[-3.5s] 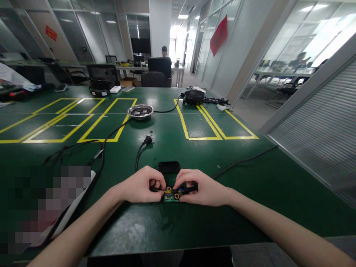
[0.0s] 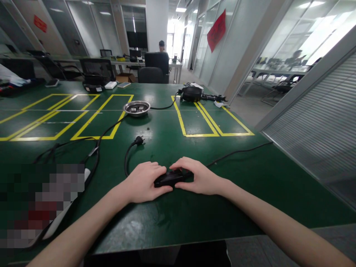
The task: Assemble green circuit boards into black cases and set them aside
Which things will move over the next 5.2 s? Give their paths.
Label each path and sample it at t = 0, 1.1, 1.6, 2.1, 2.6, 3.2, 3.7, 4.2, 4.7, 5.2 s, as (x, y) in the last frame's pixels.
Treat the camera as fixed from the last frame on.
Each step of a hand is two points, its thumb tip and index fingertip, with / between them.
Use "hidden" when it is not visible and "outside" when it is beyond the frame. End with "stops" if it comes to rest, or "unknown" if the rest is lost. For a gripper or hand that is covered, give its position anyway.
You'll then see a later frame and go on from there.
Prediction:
green circuit board with power cord: (172, 179) (171, 174) (169, 175) (168, 177) (174, 180) (183, 153) (201, 139) (221, 132) (231, 130) (240, 129)
black case lid: (172, 177) (170, 172) (165, 174) (151, 182) (155, 187) (168, 155) (193, 138) (217, 130) (227, 129) (236, 127)
black case base: (172, 182) (171, 176) (167, 178) (164, 184) (162, 191) (172, 159) (193, 142) (217, 134) (226, 133) (235, 131)
left hand: (171, 188)/(159, 184) (173, 176)/(166, 178) (174, 179)/(166, 177) (176, 180)/(170, 167) (175, 187)/(172, 169) (170, 172)/(172, 152) (169, 172)/(171, 166) (169, 173)/(171, 168) stops
right hand: (176, 186)/(171, 172) (176, 177)/(169, 174) (176, 175)/(168, 173) unknown

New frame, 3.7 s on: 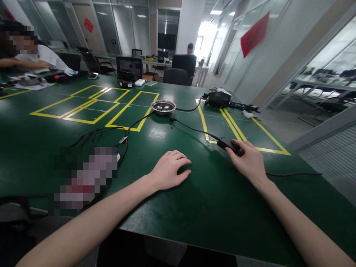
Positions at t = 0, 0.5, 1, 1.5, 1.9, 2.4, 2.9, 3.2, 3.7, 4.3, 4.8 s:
green circuit board with power cord: (227, 146) (249, 143) (261, 143) (272, 144) (269, 145) (261, 144) (253, 143) (211, 159) (200, 172) (196, 175) (193, 180)
black case lid: (228, 144) (253, 140) (264, 141) (274, 141) (270, 146) (271, 144) (250, 144) (210, 155) (196, 167) (190, 161) (190, 161)
black case base: (225, 148) (251, 144) (262, 145) (272, 145) (270, 149) (269, 147) (250, 146) (210, 165) (192, 180) stops
left hand: (190, 172)/(192, 167) (191, 174)/(193, 169) (190, 175)/(193, 170) (190, 176)/(193, 172) (190, 176)/(193, 173) (190, 178)/(193, 175) (190, 177)/(193, 174) (192, 174)/(198, 161) (189, 184)/(194, 169) (185, 174)/(185, 174) (183, 183)/(183, 182)
right hand: (227, 148)/(228, 141) (246, 145)/(250, 143) unknown

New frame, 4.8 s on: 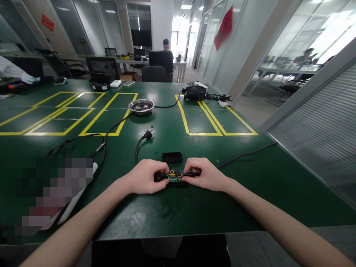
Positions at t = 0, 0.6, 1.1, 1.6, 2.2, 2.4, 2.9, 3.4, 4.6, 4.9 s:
green circuit board with power cord: (176, 176) (174, 172) (174, 171) stops
black case lid: (172, 157) (172, 157) (172, 157) (172, 157) (172, 157) (172, 157) (173, 158) (173, 159) (172, 167) (173, 167)
black case base: (179, 183) (179, 183) (179, 183) (179, 183) (179, 183) (179, 183) (179, 183) (179, 183) (172, 174) (173, 174)
left hand: (165, 180)/(166, 179) (166, 177)/(164, 174) (163, 173)/(163, 174) (165, 173)/(166, 172) (166, 169)/(163, 173) (164, 169)/(164, 170) (162, 159)/(166, 155) (163, 162)/(165, 159) (167, 168)/(169, 166) (169, 169)/(167, 168)
right hand: (182, 179)/(186, 177) (178, 173)/(183, 177) (180, 172)/(183, 174) (180, 177)/(184, 175) (184, 170)/(187, 176) (183, 167)/(185, 173) (180, 160)/(179, 155) (182, 160)/(179, 158) (179, 173)/(174, 166) (177, 173)/(175, 167)

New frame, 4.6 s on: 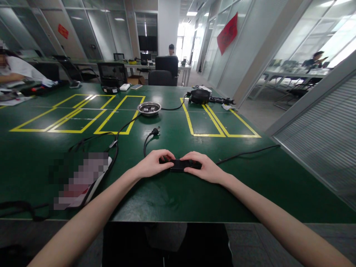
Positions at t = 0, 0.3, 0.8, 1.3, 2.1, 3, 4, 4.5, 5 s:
green circuit board with power cord: (177, 166) (179, 166) (181, 167) (230, 124) hidden (239, 131) (241, 131) (239, 131) (237, 131)
black case lid: (177, 164) (179, 164) (181, 165) (230, 121) hidden (235, 130) (236, 131) (234, 131) (233, 130)
black case base: (177, 170) (179, 170) (181, 170) (229, 125) hidden (234, 133) (234, 134) (233, 134) (231, 134)
long black cable: (28, 208) (28, 208) (28, 208) (28, 208) (28, 208) (28, 208) (24, 220) (35, 223) (51, 227)
left hand: (173, 164)/(175, 162) (175, 165)/(173, 165) (176, 165)/(176, 164) (174, 160)/(177, 159) (175, 164)/(178, 163) (176, 167)/(180, 166) (41, 217)/(49, 213) unknown
right hand: (184, 169)/(180, 163) (182, 170)/(181, 164) (179, 174)/(175, 166) (228, 125)/(229, 124) unknown

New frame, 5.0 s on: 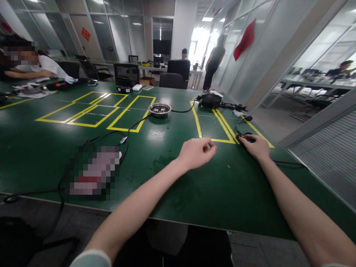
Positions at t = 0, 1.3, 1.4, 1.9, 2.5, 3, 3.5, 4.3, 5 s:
green circuit board with power cord: (248, 139) (196, 162) (195, 163) (187, 163) (189, 165) (186, 164) (188, 164) (191, 171) (190, 168)
black case lid: (243, 137) (195, 155) (193, 155) stops
black case base: (241, 140) (198, 170) (196, 171) (194, 173) stops
left hand: (213, 150)/(211, 153) (187, 175)/(189, 160) (186, 175)/(187, 160) (188, 178)/(185, 158) (181, 165)/(185, 159) (180, 164)/(184, 159) (180, 162)/(183, 158) (182, 174)/(182, 174) (180, 165)/(179, 168)
right hand: (240, 138)/(242, 137) (196, 162)/(194, 159) (198, 166)/(196, 161) (191, 165)/(187, 163) (194, 171)/(189, 160) (192, 170)/(187, 162) (194, 169)/(189, 163) (198, 172)/(198, 174) (198, 169)/(203, 175)

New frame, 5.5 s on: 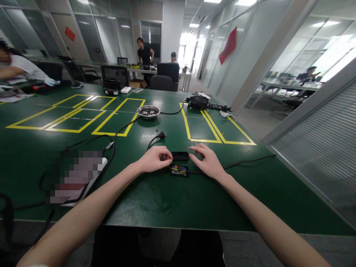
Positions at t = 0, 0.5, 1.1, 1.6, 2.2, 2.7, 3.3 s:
black case lid: (180, 156) (180, 159) (179, 164) (180, 169) stops
left hand: (171, 162)/(172, 162) (172, 161)/(173, 155) (171, 166)/(173, 162) (169, 168)/(173, 166) (174, 169)/(174, 166) stops
right hand: (188, 158)/(186, 155) (185, 162)/(185, 157) (186, 168)/(184, 164) (187, 177)/(187, 173) (185, 178)/(190, 176) (185, 174)/(179, 171) (182, 176)/(182, 175)

